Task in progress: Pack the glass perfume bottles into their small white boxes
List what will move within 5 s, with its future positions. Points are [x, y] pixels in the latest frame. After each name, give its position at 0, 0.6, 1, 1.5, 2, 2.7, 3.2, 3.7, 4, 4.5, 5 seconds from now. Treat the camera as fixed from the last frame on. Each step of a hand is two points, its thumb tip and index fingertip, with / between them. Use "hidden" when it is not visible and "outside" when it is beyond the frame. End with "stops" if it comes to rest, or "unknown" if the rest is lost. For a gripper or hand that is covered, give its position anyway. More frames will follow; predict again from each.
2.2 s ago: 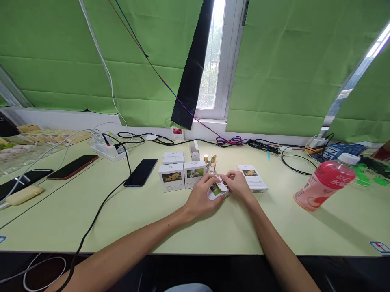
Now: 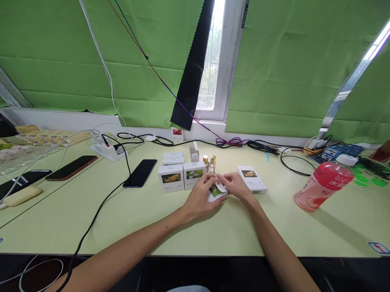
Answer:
left hand: [224, 197]/[224, 183] [222, 197]/[220, 172] [224, 199]/[218, 177] [224, 196]/[208, 179] [221, 191]/[209, 173] [211, 184]/[209, 174] [216, 187]/[211, 173] [216, 186]/[210, 173] [216, 186]/[210, 173] [214, 184]/[209, 173] [217, 187]/[210, 173]
right hand: [215, 174]/[222, 187] [219, 168]/[220, 183] [231, 161]/[226, 170] [235, 160]/[227, 168] [221, 168]/[218, 170] [218, 171]/[215, 170] [216, 173]/[214, 171] [215, 175]/[214, 171] stops

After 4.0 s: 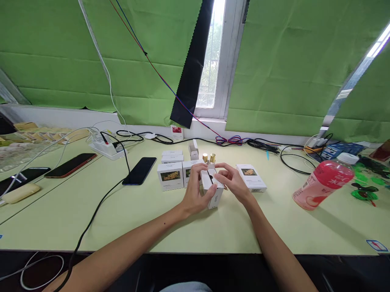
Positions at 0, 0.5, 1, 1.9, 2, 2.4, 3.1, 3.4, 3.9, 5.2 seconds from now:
left hand: [215, 184]/[209, 171] [214, 183]/[208, 171] [216, 185]/[209, 171] [215, 183]/[209, 171] [214, 183]/[209, 172] [213, 182]/[210, 172] [213, 182]/[211, 168] [214, 183]/[211, 161] [214, 183]/[208, 162] [210, 180]/[223, 171]
right hand: [215, 174]/[213, 169] [215, 175]/[213, 169] [214, 175]/[213, 170] [213, 175]/[213, 170] [213, 175]/[213, 170] [214, 174]/[212, 169] [220, 166]/[217, 172] [219, 168]/[221, 174] [217, 171]/[219, 173] [221, 171]/[222, 169]

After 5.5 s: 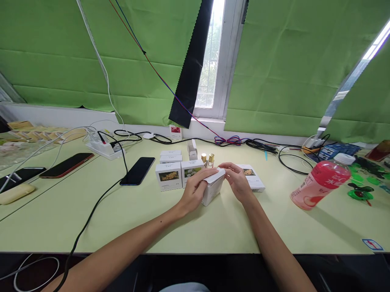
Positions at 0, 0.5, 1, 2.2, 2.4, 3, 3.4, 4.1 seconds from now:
left hand: [208, 178]/[221, 173] [206, 178]/[220, 176] [207, 176]/[216, 176] [199, 175]/[200, 175] [201, 173]/[200, 175] [204, 175]/[202, 175] [204, 175]/[202, 176] [202, 173]/[201, 173]
right hand: [222, 169]/[221, 168] [218, 170]/[216, 167] [216, 172]/[211, 170] stops

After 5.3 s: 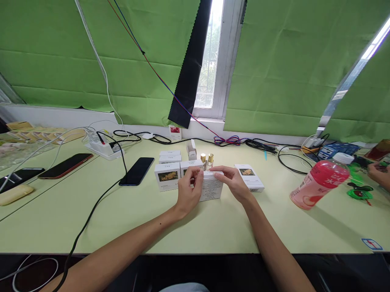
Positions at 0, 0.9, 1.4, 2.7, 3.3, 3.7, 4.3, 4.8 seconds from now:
left hand: [203, 172]/[203, 176] [204, 174]/[203, 176] [205, 174]/[203, 176] [201, 173]/[203, 173] [200, 174]/[203, 173] [201, 175]/[203, 173] [206, 178]/[205, 175] [213, 182]/[210, 177]

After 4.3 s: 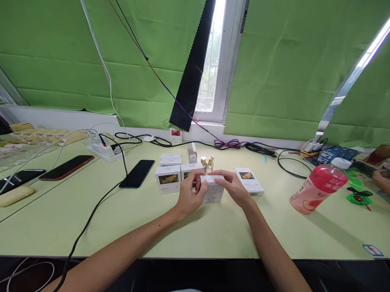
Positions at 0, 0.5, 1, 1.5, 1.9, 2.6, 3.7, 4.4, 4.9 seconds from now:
left hand: [206, 182]/[206, 178] [213, 185]/[211, 180] [212, 185]/[213, 182] [211, 186]/[214, 181] [211, 186]/[214, 182] [210, 185]/[212, 180] [204, 180]/[207, 181] [213, 184]/[209, 177] [223, 202]/[223, 188]
right hand: [214, 179]/[208, 175] [215, 176]/[208, 175] [215, 176]/[209, 175] [214, 179]/[209, 175] [214, 180]/[209, 175] [214, 181]/[210, 176] [216, 171]/[212, 172] [219, 168]/[215, 175] [225, 163]/[213, 173]

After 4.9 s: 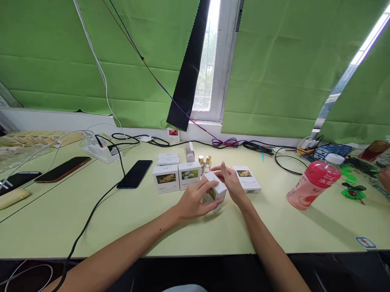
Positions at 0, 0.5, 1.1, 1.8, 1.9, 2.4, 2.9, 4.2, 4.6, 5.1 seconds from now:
white perfume box with green flower picture: [214, 191] [210, 189] [200, 183] [194, 181] stops
left hand: [221, 199]/[220, 186] [220, 193]/[220, 183] [208, 181]/[208, 174] [204, 177]/[202, 170] [204, 176]/[203, 170] [204, 175]/[203, 169] [199, 182]/[205, 166] [207, 183]/[215, 176] [217, 203]/[219, 206] [216, 202]/[215, 207]
right hand: [222, 162]/[211, 172] [224, 161]/[208, 172] [224, 160]/[213, 173] [219, 164]/[217, 173] [220, 166]/[219, 171] [216, 173]/[217, 166] [209, 178]/[212, 161] [212, 175]/[207, 166] [215, 172]/[209, 164] [208, 178]/[200, 172]

